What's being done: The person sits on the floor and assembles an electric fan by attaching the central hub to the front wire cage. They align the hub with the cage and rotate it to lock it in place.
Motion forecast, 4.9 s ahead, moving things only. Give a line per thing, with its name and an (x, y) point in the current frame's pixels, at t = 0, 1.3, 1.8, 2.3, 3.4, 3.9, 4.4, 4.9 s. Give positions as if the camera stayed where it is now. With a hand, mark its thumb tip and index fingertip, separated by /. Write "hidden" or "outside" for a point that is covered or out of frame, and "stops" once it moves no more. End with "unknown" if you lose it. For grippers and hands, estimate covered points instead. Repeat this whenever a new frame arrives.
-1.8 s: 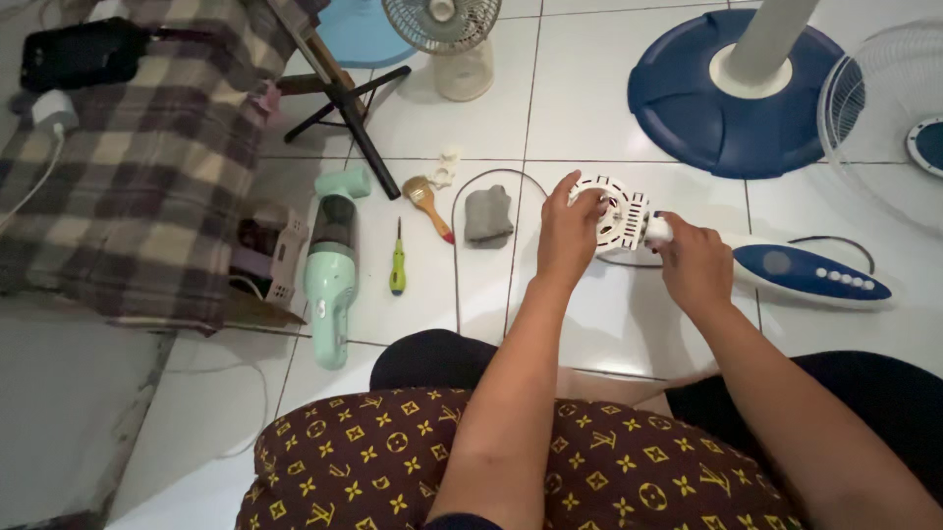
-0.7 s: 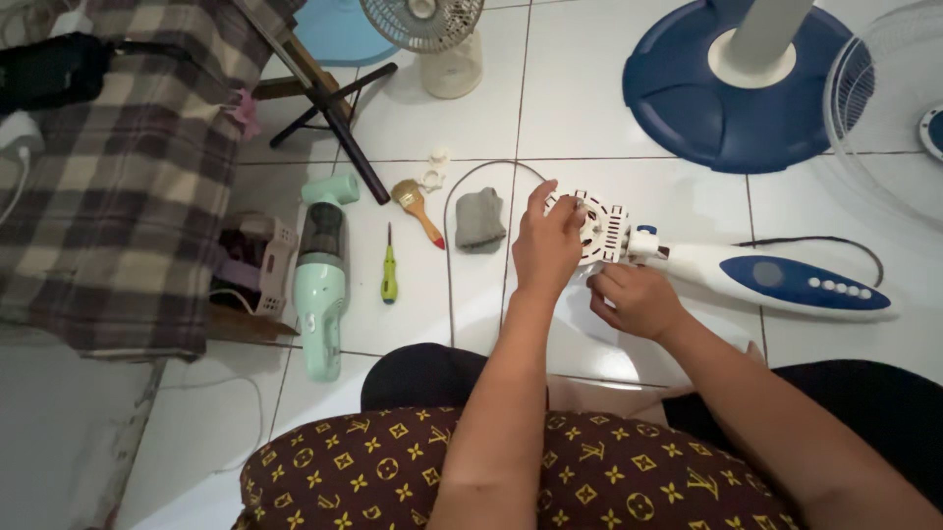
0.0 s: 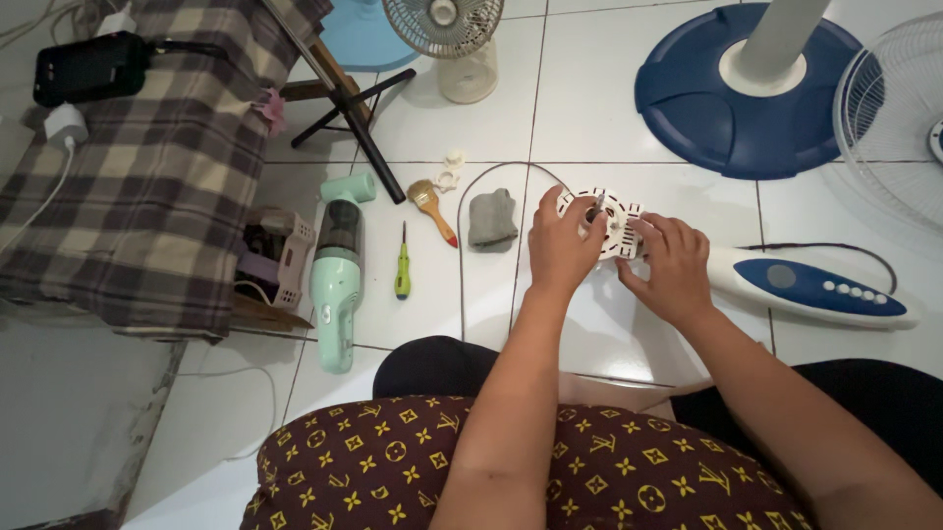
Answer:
white and blue fan motor with control column: (722, 269) outside stops
left hand: (604, 219)/(592, 202) (695, 175)/(680, 139) outside outside outside/(939, 215) (907, 216)/(847, 220) outside outside/(872, 13)
right hand: (620, 264)/(634, 224) (708, 222)/(737, 164) outside outside outside outside outside outside/(937, 265)

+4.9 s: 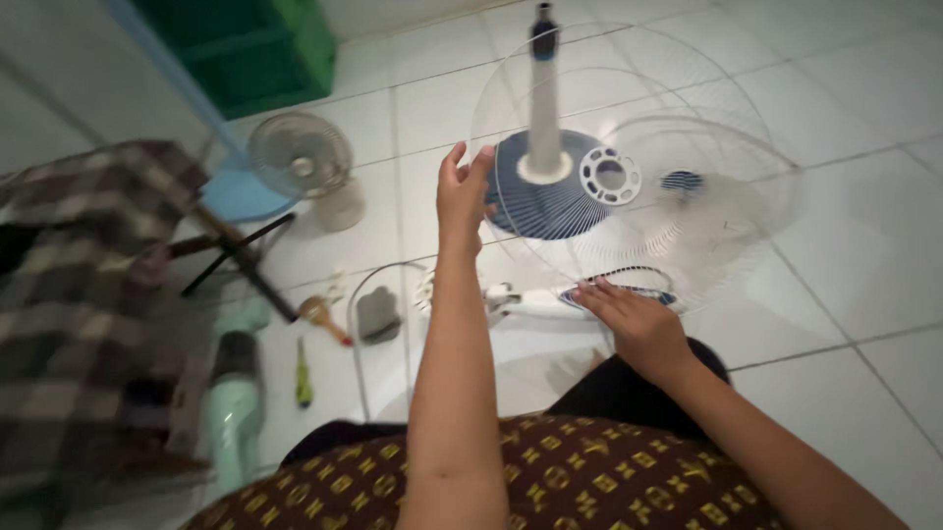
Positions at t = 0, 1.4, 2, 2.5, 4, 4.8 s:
white wire cage with white ring center: (610, 175) (495, 228) (490, 226) (495, 273) (381, 336) (359, 340)
white plastic hub lock nut: (334, 290) (334, 290) (334, 290) (334, 290) (249, 349) (291, 370)
left hand: (487, 152)/(461, 149) (404, 265)/(397, 250) (396, 254)/(397, 244) (378, 270)/(379, 268) (356, 293)/(347, 293) (389, 327)/(358, 307)
right hand: (609, 309)/(581, 293) (520, 241)/(530, 199) (518, 234)/(534, 194) (526, 274)/(539, 245) (415, 334)/(419, 302) (406, 326)/(396, 302)

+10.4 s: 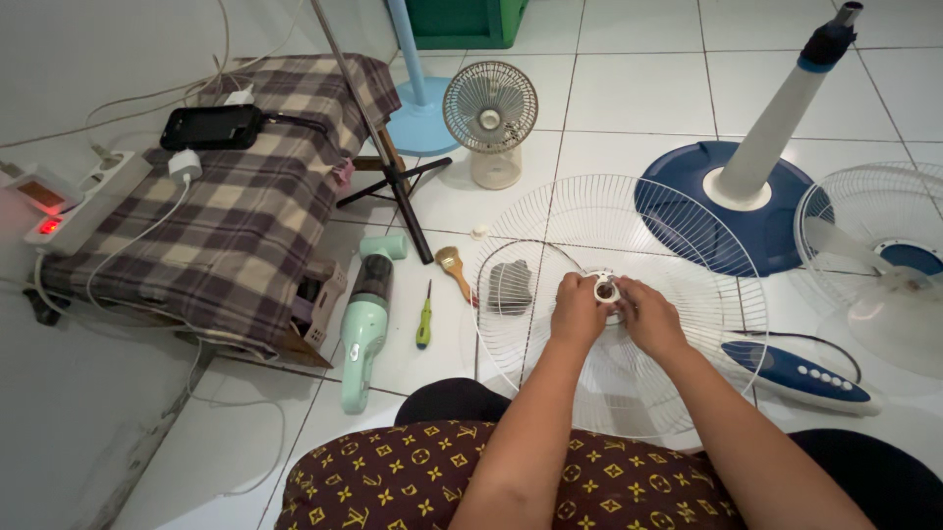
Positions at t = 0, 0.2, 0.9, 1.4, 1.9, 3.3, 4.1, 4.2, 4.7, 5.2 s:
left hand: (613, 309)/(596, 280) (609, 307)/(596, 278) (591, 306)/(593, 274) (597, 306)/(593, 275) (597, 306)/(594, 275) (596, 302)/(592, 276) (597, 302)/(591, 275) (595, 300)/(592, 275) (608, 306)/(593, 275) (597, 302)/(589, 275)

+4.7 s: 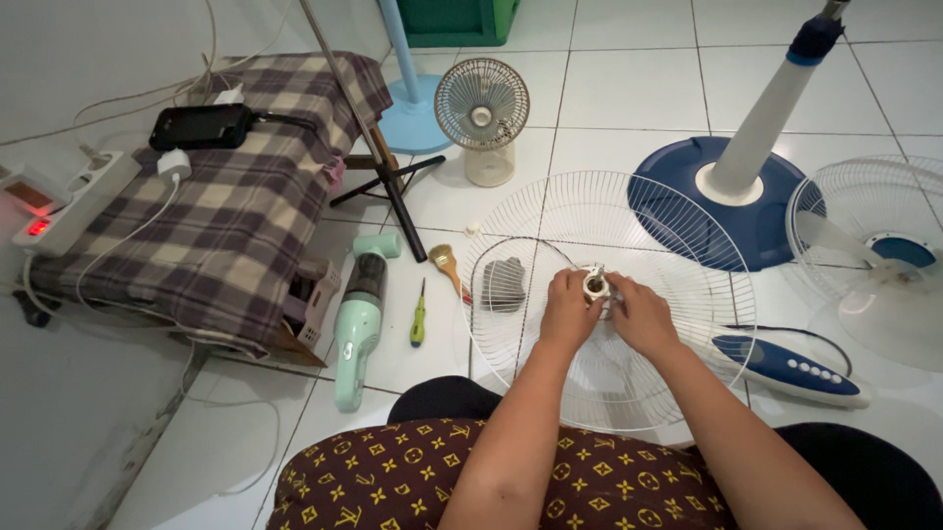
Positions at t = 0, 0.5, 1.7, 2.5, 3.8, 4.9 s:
left hand: (601, 302)/(586, 272) (590, 299)/(582, 272) (581, 296)/(580, 274) (601, 303)/(585, 274) (594, 301)/(581, 273) (575, 293)/(574, 269)

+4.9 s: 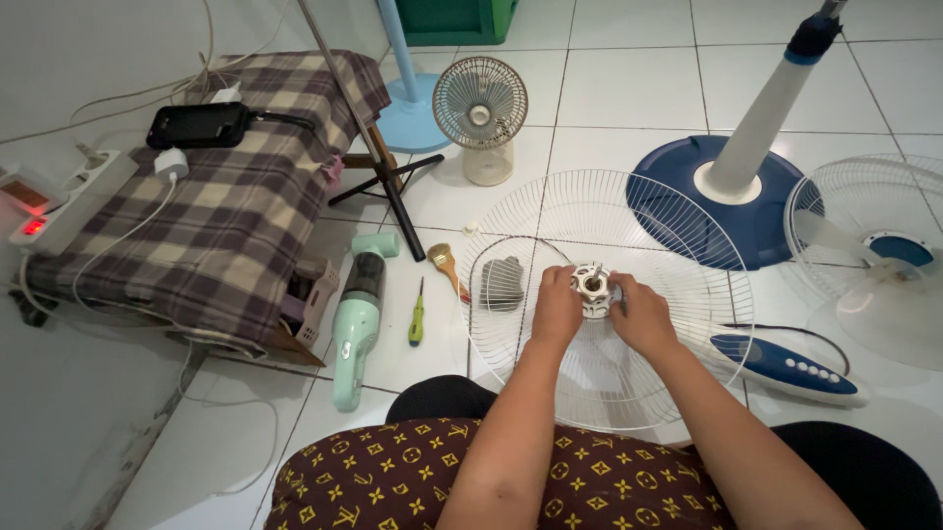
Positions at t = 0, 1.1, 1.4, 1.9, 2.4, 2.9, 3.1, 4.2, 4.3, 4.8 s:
left hand: (573, 292)/(572, 268) (586, 301)/(584, 272) (595, 303)/(583, 272) (581, 297)/(578, 270) (594, 301)/(582, 273) (581, 299)/(581, 270) (578, 293)/(582, 274) (569, 291)/(577, 275) stops

